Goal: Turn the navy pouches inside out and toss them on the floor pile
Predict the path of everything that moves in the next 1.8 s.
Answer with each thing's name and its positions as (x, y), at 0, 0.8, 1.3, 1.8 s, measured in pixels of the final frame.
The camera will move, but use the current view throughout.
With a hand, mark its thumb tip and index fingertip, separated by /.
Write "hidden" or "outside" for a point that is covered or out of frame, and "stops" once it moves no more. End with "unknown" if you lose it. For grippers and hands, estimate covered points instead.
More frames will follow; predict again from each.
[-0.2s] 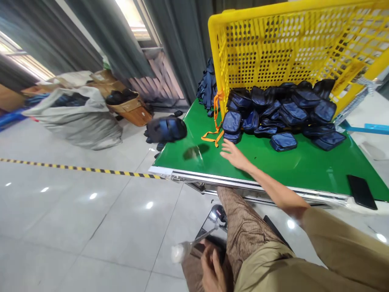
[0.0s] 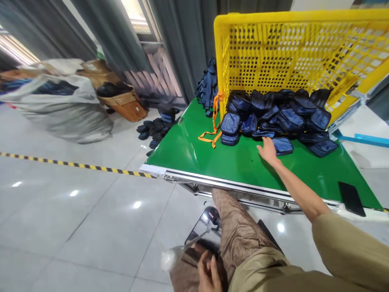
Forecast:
navy zip pouch: (282, 146) (234, 227) (222, 218) (228, 234)
left hand: (212, 256)/(209, 252) (201, 224)/(214, 228) (223, 235)/(225, 249) (221, 237)/(231, 250)
right hand: (257, 146)/(261, 138) (249, 232)/(242, 229) (221, 225)/(230, 227) (223, 241)/(236, 243)

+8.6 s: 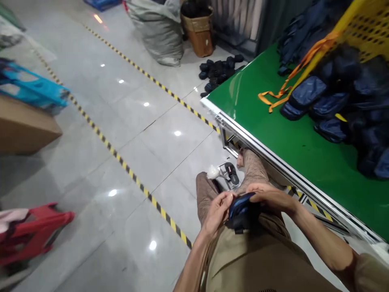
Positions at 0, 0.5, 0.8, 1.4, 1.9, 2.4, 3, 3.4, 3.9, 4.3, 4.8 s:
navy zip pouch: (242, 211) (242, 197) (241, 194) (240, 185) (229, 25) hidden hidden hidden hidden hidden hidden
navy zip pouch: (376, 162) (376, 162) (376, 162) (376, 162) (376, 162) (370, 154) (253, 171) (245, 172) (254, 171) (216, 178) (212, 173)
right hand: (249, 197)/(247, 196) (241, 180)/(247, 178) (242, 177)/(245, 179) (243, 167)/(240, 166) (304, 123)/(315, 110) (360, 164)/(355, 163) (263, 187)/(257, 173) (256, 172)/(256, 185) (261, 167)/(268, 155) (217, 193)/(212, 192) (221, 156)/(218, 158)

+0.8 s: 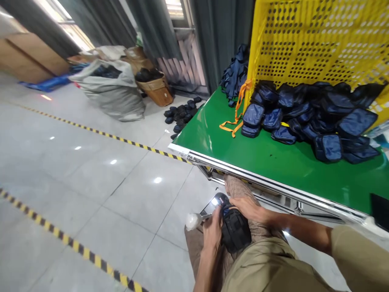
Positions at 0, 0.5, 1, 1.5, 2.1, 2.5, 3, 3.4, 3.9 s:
navy zip pouch: (235, 229) (230, 220) (173, 94) hidden hidden hidden hidden hidden hidden
navy zip pouch: (329, 148) (329, 148) (329, 148) (317, 146) (234, 201) (226, 207) (233, 202) (193, 231) (189, 224)
left hand: (220, 218)/(222, 208) (210, 216)/(214, 214) unknown
right hand: (230, 209)/(233, 210) (227, 199)/(224, 198) (261, 140)/(264, 128) (315, 156)/(313, 156) (250, 213)/(240, 200) (235, 202)/(241, 215) (238, 195)/(242, 180) (196, 250)/(193, 250) (195, 203)/(193, 206)

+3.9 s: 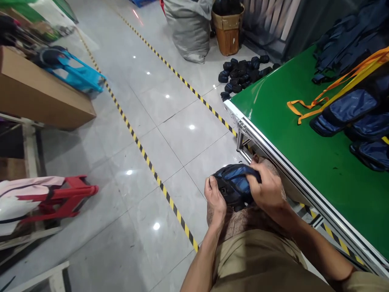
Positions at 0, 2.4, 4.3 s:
navy zip pouch: (236, 185) (238, 186) (256, 252)
left hand: (212, 175)/(217, 185) (227, 164)/(225, 173) (235, 215)/(229, 200)
right hand: (250, 171)/(245, 172) (242, 160)/(240, 169) (245, 197)/(240, 195)

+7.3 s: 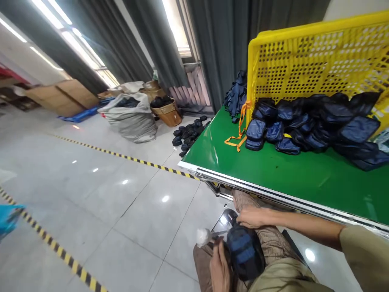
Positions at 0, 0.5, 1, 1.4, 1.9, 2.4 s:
navy zip pouch: (245, 251) (187, 114) hidden hidden hidden hidden
navy zip pouch: (288, 146) (288, 146) (278, 152) (243, 200) (234, 222) (242, 214)
right hand: (242, 223)/(241, 226) (253, 151)/(252, 144) (285, 159)/(281, 157) (263, 204)/(253, 200) (242, 218)/(244, 226) (253, 194)/(256, 196)

